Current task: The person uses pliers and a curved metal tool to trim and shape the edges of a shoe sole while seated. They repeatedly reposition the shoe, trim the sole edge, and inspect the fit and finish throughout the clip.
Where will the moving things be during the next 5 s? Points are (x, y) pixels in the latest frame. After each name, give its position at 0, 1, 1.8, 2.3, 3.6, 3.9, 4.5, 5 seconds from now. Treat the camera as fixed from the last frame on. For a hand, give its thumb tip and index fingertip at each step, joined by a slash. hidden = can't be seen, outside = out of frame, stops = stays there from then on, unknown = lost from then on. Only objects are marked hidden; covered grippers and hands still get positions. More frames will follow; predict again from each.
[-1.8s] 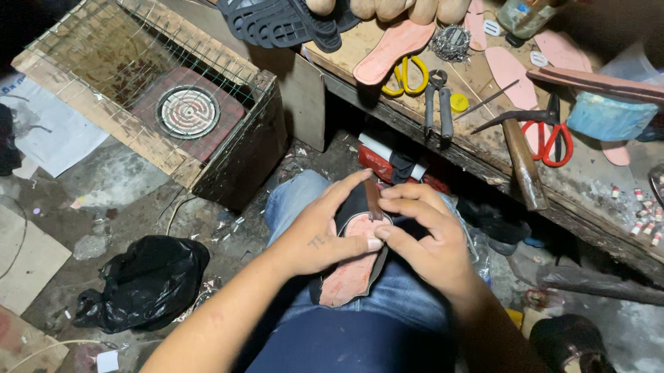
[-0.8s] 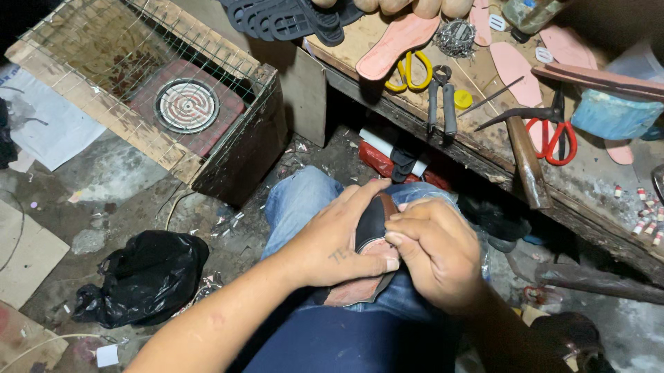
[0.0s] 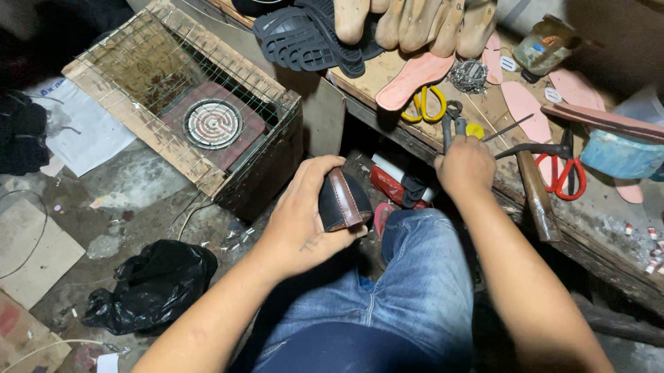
black leather shoe on a wooden last: (342, 201) (353, 199) (387, 255) (393, 225) (343, 194) (352, 216) (369, 209) (392, 207)
grey-handled pincer pliers: (454, 126) (425, 275) (450, 320) (450, 279) (390, 254) (408, 270) (414, 259) (434, 253)
left hand: (358, 231)/(340, 161) (358, 225)/(350, 157) (386, 277)/(401, 215) (389, 251)/(396, 185) (345, 227)/(348, 155) (350, 249)/(371, 179) (371, 236)/(369, 163) (414, 227)/(431, 174)
right hand: (440, 156)/(457, 144) (425, 296)/(397, 252) (445, 347)/(419, 312) (428, 293)/(430, 275) (389, 257)/(365, 244) (412, 284)/(382, 272) (393, 271)/(390, 248) (428, 264)/(417, 240)

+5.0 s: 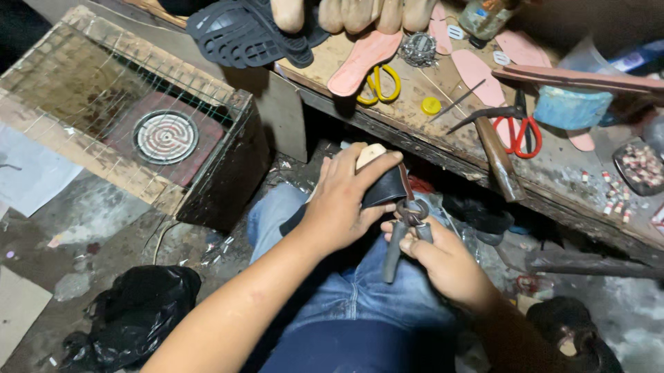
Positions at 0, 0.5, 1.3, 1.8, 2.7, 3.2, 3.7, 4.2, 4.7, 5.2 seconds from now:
black leather shoe on a wooden last: (363, 194) (351, 216) (354, 215) (351, 221) (361, 227) (341, 201) (317, 192) (317, 205) (307, 180) (328, 192)
grey-handled pincer pliers: (408, 233) (410, 264) (414, 269) (424, 282) (395, 284) (373, 245) (354, 253) (368, 260) (350, 231) (363, 229)
left hand: (388, 209)/(395, 154) (398, 237)/(416, 203) (405, 233)/(420, 202) (404, 242)/(421, 213) (360, 249)/(376, 189) (349, 228)/(345, 165) (329, 219)/(315, 156) (329, 229)/(314, 168) (318, 202)/(286, 141) (332, 215)/(320, 153)
right hand: (408, 242)/(394, 221) (409, 264)/(396, 249) (415, 266)/(395, 251) (414, 276)/(400, 273) (393, 300)/(384, 256) (352, 247)/(363, 233) (348, 262)/(334, 251) (359, 268)/(350, 252) (346, 243)/(347, 201) (348, 228)/(362, 213)

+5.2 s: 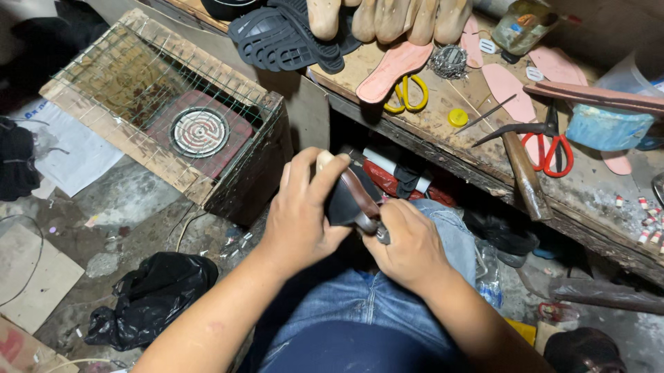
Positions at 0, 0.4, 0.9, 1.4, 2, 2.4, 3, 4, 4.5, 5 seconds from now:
black leather shoe on a wooden last: (348, 194) (329, 224) (355, 259) (351, 258) (361, 274) (378, 300) (339, 253) (331, 258) (348, 238) (362, 221)
grey-handled pincer pliers: (379, 233) (426, 304) (425, 322) stops
left hand: (349, 218)/(343, 155) (340, 258)/(314, 170) (338, 275)/(365, 210) (343, 250)/(356, 231) (363, 278)/(362, 258) (386, 318)/(376, 274) (342, 229)/(351, 219) (328, 227)/(339, 216) (305, 231)/(320, 228) (342, 228)/(341, 200)
right hand: (364, 232)/(379, 218) (427, 320)/(423, 286) (387, 263)/(373, 228) (388, 244)/(382, 206) (384, 261)/(379, 224) (387, 261)/(379, 255) (330, 245)/(344, 182) (325, 232)/(326, 199) (404, 289)/(391, 227) (396, 230)/(399, 215)

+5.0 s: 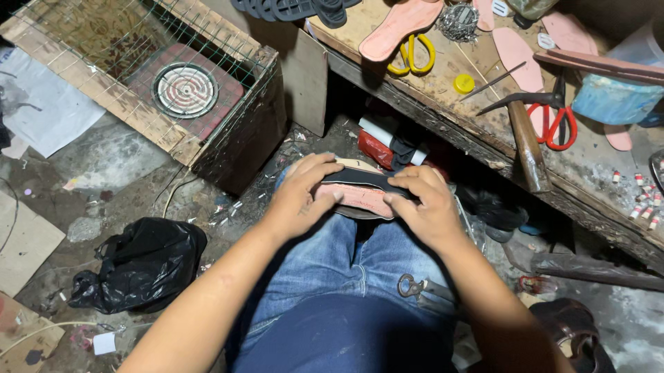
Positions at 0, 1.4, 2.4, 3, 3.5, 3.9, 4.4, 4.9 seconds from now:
black leather shoe on a wooden last: (358, 190) (365, 194) (371, 186) (373, 188) stops
grey-handled pincer pliers: (427, 294) (367, 234) (356, 222) (378, 222) (366, 220) (391, 218) (386, 220) (404, 216)
left hand: (337, 196)/(337, 166) (334, 224)/(348, 202) (345, 202)/(348, 172) (349, 207)/(354, 175) (346, 201)/(352, 172) (360, 205)/(366, 174) (356, 204)/(362, 174) (371, 204)/(376, 170)
right hand: (392, 200)/(396, 185) (359, 247)/(375, 235) (357, 242)/(363, 225) (375, 236)/(384, 221) (361, 245)/(379, 229) (391, 238)/(397, 212) (385, 242)/(396, 226) (406, 235)/(411, 227)

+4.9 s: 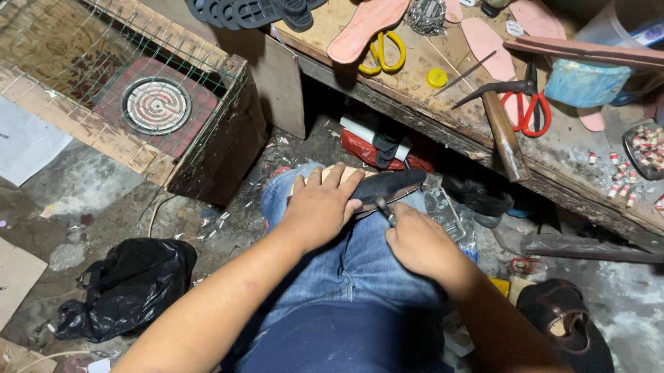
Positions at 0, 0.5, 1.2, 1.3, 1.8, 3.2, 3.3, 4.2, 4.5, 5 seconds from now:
grey-handled pincer pliers: (390, 216) (383, 215) (394, 214) (396, 212) (391, 208) (398, 214) (396, 215) (409, 270) stops
wooden-handled hammer with curved head: (501, 127) (501, 127) (501, 127) (501, 127) (501, 127) (501, 127) (501, 127) (500, 122) (472, 190) (420, 217)
left hand: (357, 205)/(359, 171) (355, 202)/(357, 170) (365, 199)/(360, 170) (367, 203)/(360, 172) (375, 192)/(375, 167) (387, 199)/(374, 172) (387, 200)/(370, 179) (359, 216)/(356, 175) (363, 213)/(359, 180) (366, 214)/(358, 185)
right hand: (394, 233)/(400, 223) (385, 239)/(395, 222) (399, 231)/(400, 200) (399, 229)/(402, 210) (397, 227)/(397, 201) (401, 230)/(407, 220) (399, 235)/(406, 223) (488, 149)/(513, 128) (459, 214)/(459, 207) (409, 229)/(420, 217)

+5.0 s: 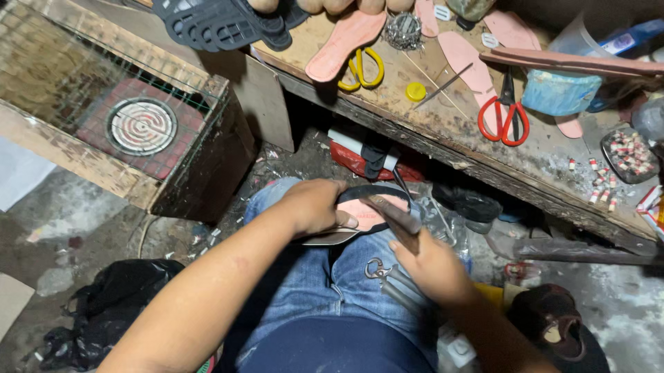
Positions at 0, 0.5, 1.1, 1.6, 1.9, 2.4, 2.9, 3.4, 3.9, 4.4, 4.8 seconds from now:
black leather shoe on a wooden last: (351, 211) (345, 210) (344, 210) (338, 209) (343, 218) (339, 199) (348, 201) (331, 212) (333, 217) (330, 208) (332, 214)
grey-handled pincer pliers: (394, 283) (394, 283) (394, 283) (394, 283) (394, 283) (394, 283) (385, 283) (396, 263) (396, 249) (382, 223) (383, 235)
wooden-handled hammer with curved head: (405, 230) (396, 229) (366, 221) (388, 183) (478, 115) (486, 128) stops
left hand: (353, 228)/(345, 198) (320, 225)/(325, 196) (315, 219)/(316, 195) (314, 219)/(286, 196) (303, 244)/(291, 204) (301, 218)/(305, 174) (344, 213)/(356, 180) (358, 223)/(362, 199) (356, 237)/(366, 209) (358, 213)/(358, 189) (353, 226)/(361, 192)
right hand: (397, 241)/(407, 229) (391, 244)/(406, 230) (362, 237)/(379, 221) (392, 208)/(408, 189) (478, 139)/(497, 117) (383, 251)/(389, 189) (372, 311)/(383, 257) (391, 284)/(391, 258) (402, 264)/(397, 235) (383, 235)/(392, 223) (392, 257)/(396, 245)

